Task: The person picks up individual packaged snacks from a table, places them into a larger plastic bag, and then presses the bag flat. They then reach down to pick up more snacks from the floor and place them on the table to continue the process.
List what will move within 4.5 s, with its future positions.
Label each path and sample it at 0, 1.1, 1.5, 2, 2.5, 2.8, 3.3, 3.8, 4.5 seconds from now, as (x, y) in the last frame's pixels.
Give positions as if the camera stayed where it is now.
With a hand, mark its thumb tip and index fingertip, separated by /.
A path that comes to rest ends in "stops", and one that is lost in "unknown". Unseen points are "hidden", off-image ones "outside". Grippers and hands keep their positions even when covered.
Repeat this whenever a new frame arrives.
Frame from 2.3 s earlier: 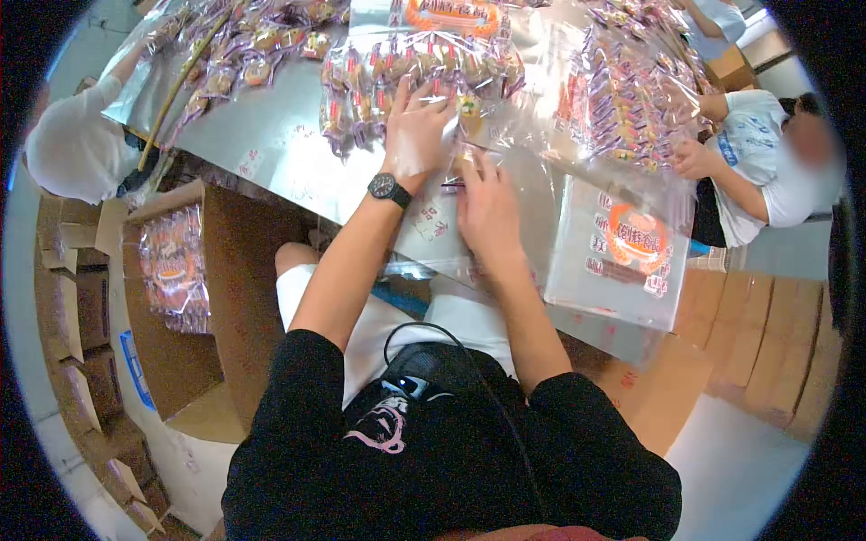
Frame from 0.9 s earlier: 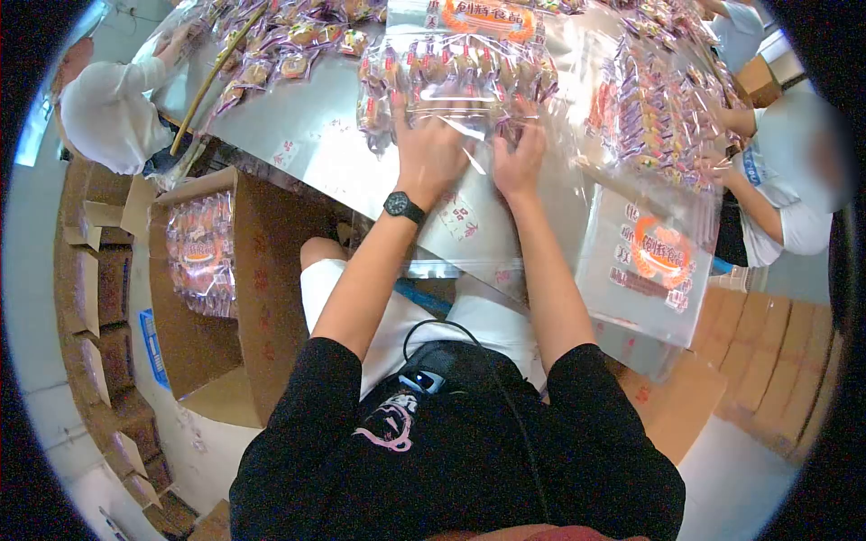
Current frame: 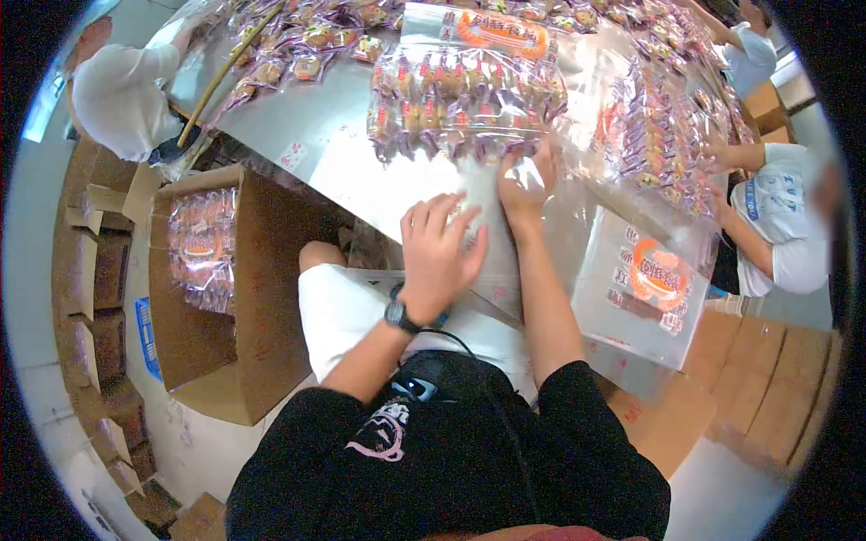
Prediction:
large clear plastic bag with orange label: (467, 108) (514, 125) stops
left hand: (477, 229)/(475, 212) (330, 309)/(318, 300) (404, 266)/(395, 265) (427, 255)/(417, 247) (421, 265)/(413, 261) (418, 256)/(411, 254) (416, 243)/(408, 242) (413, 226)/(407, 225) (421, 187)/(414, 188)
right hand: (517, 152)/(535, 128) (445, 323)/(439, 304) (484, 315)/(492, 299) (501, 315)/(509, 302) (490, 281)/(498, 268) (482, 274)/(490, 262) (477, 270)/(485, 258) (469, 263)/(477, 252) (467, 250)/(474, 238)

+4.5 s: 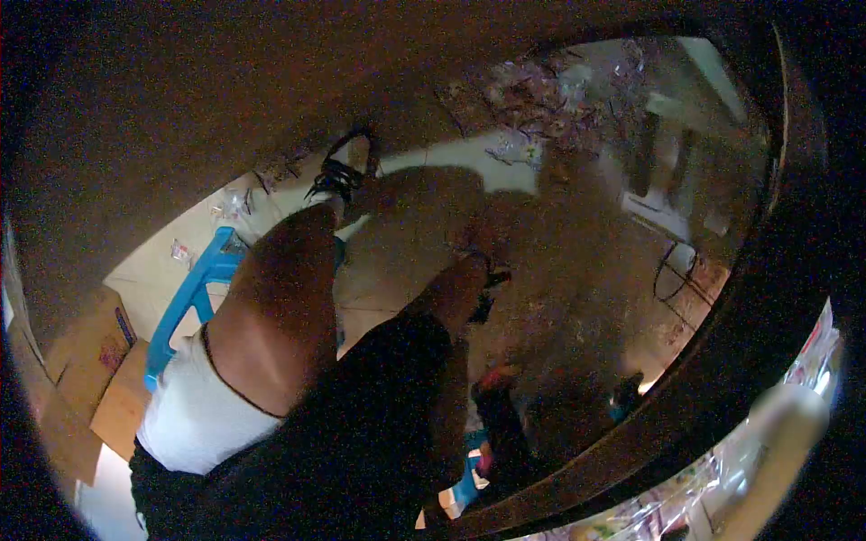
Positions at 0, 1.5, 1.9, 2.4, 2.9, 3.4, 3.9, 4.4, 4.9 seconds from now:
purple-edged wrapped cake: hidden hidden hidden (414, 424) (326, 538) outside outside outside outside
purple-edged wrapped cake: hidden hidden hidden hidden (262, 502) outside outside outside outside
left hand: (510, 249)/(507, 229) (439, 229)/(433, 213) (413, 252)/(407, 235) (406, 413)/(412, 392) (276, 526)/(283, 522) outside outside outside outside
right hand: (439, 401)/(456, 391) (419, 411)/(437, 402) (399, 448)/(416, 441) (377, 484)/(395, 477) outside/(323, 519) outside outside outside outside

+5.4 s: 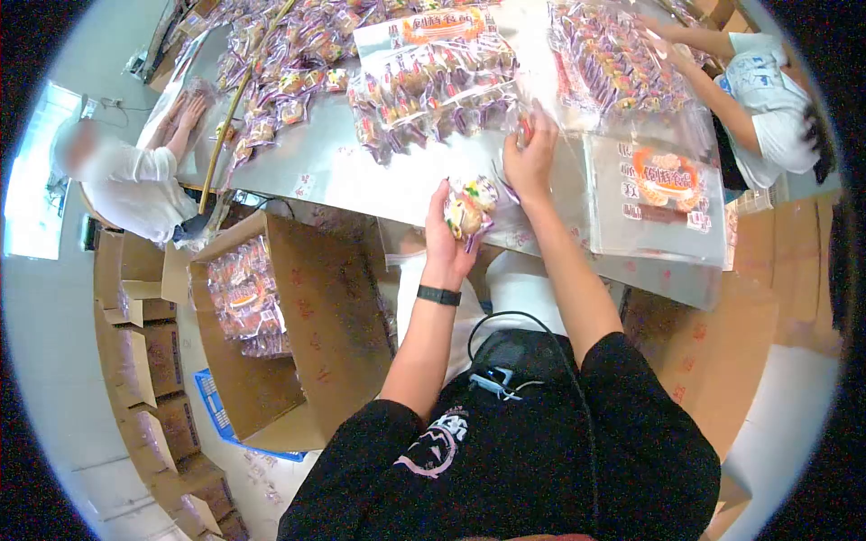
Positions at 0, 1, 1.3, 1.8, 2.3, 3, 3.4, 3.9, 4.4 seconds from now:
large clear plastic bag with orange label: (440, 97) (440, 99) (441, 95) (442, 94) (442, 97) (434, 95) (425, 98) (430, 106) (443, 115)
purple-edged wrapped cake: (525, 128) (512, 101) (509, 94) (511, 91) (509, 83) (491, 75) hidden hidden hidden
purple-edged wrapped cake: (464, 216) (485, 222) (492, 208) (475, 187) (450, 187) (450, 187) (450, 187) (441, 192) hidden
purple-edged wrapped cake: (482, 197) (513, 215) (517, 208) (502, 168) (503, 164) (503, 159) (493, 159) (480, 160) (519, 154)
left hand: (442, 184)/(467, 179) (473, 194)/(453, 185) (489, 183)/(459, 176) (481, 167)/(471, 144) (508, 100)/(504, 78) (490, 97)/(486, 92) (523, 168)/(506, 123) (480, 193)/(442, 154) (474, 131)/(476, 103)
right hand: (514, 132)/(533, 106) (514, 110)/(514, 92) (515, 109)/(513, 93) (517, 113)/(502, 96) (522, 107)/(521, 97) (512, 106)/(503, 84) (506, 136)/(501, 95) (490, 176)/(483, 141) (499, 163)/(511, 134)

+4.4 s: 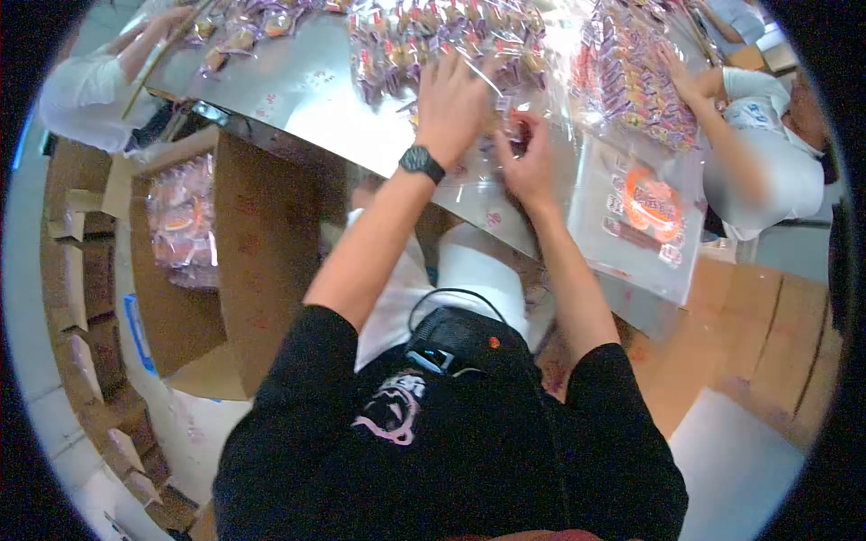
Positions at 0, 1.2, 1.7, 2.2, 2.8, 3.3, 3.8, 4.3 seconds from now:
large clear plastic bag with orange label: (449, 65) (446, 44) (442, 46) (441, 59) (447, 52) (444, 53) (450, 54) (451, 52)
purple-edged wrapped cake: (516, 131) (496, 66) hidden hidden hidden hidden hidden hidden
left hand: (478, 93)/(491, 64) (448, 67)/(448, 47) (450, 65)/(446, 43) (453, 69)/(459, 47) (468, 114)/(452, 70) (450, 76)/(449, 38) (443, 64)/(447, 37) (448, 71)/(453, 42)
right hand: (493, 133)/(516, 107) (475, 72)/(487, 55) (461, 62)/(475, 37) (455, 67)/(455, 43) (452, 69)/(470, 38) (458, 68)/(461, 34) (457, 72)/(458, 46) (470, 67)/(473, 45)

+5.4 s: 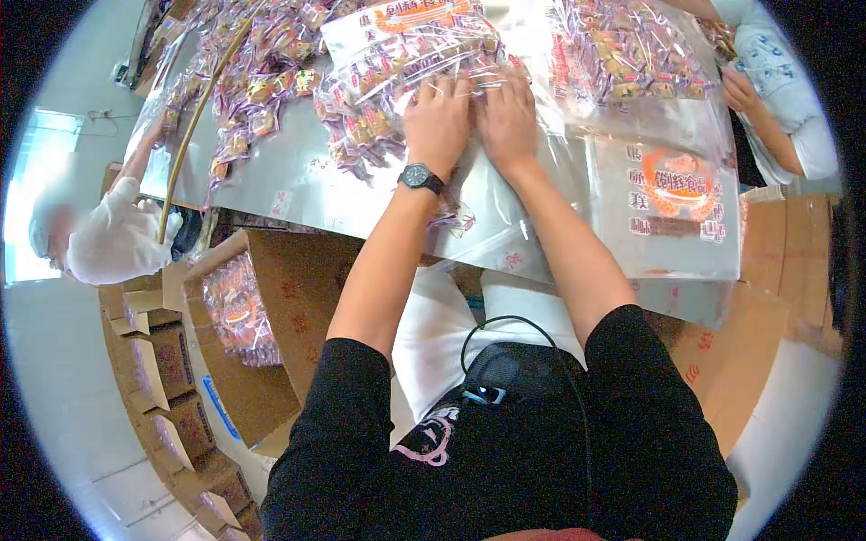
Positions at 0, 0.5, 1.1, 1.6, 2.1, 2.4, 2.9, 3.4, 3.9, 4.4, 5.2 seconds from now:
large clear plastic bag with orange label: (426, 95) (423, 95) (419, 94) (417, 94) (419, 95) (417, 96) (416, 101) stops
left hand: (463, 103)/(463, 76) (446, 104)/(444, 75) (431, 109)/(421, 79) (418, 125)/(409, 95) (425, 122)/(413, 104) (444, 137)/(409, 103) (457, 320)/(457, 312) (435, 316)/(430, 309) (429, 312)/(427, 310) stops
right hand: (480, 97)/(485, 70) (469, 102)/(469, 73) (469, 103)/(466, 72) (451, 117)/(438, 91) (458, 106)/(451, 88) (468, 110)/(455, 85) (464, 116)/(459, 78) (419, 131)/(396, 103) (430, 125)/(423, 89) (430, 121)/(424, 84) (455, 103)/(444, 72)

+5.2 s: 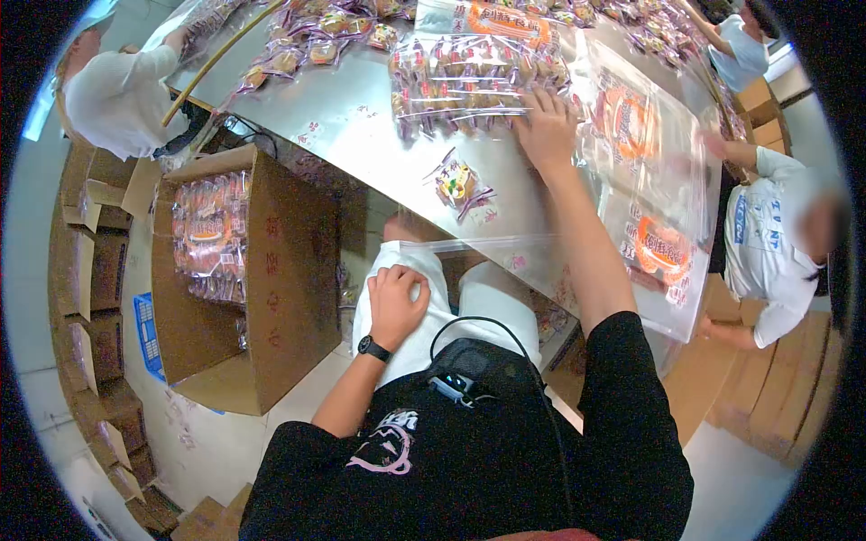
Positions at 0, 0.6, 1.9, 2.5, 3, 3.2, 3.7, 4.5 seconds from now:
large clear plastic bag with orange label: (480, 97) (481, 95) (479, 98) (484, 106) (492, 108) (491, 110) (492, 110) (499, 112)
purple-edged wrapped cake: (457, 184) (457, 184) (457, 184) (457, 184) (457, 184) (457, 184) (468, 179) (501, 131)
left hand: (424, 284)/(421, 283) (426, 283)/(422, 284) (431, 265)/(393, 225) (432, 262)/(396, 224) (426, 257)/(398, 224) (444, 279)/(437, 263) (480, 197)/(466, 157) (516, 160)/(508, 117)
right hand: (516, 114)/(522, 86) (534, 150)/(556, 115) (487, 158)/(492, 122) (498, 159)/(516, 121) (496, 160)/(515, 120) (495, 160)/(514, 118) (494, 162)/(511, 119) (483, 162)/(522, 113)

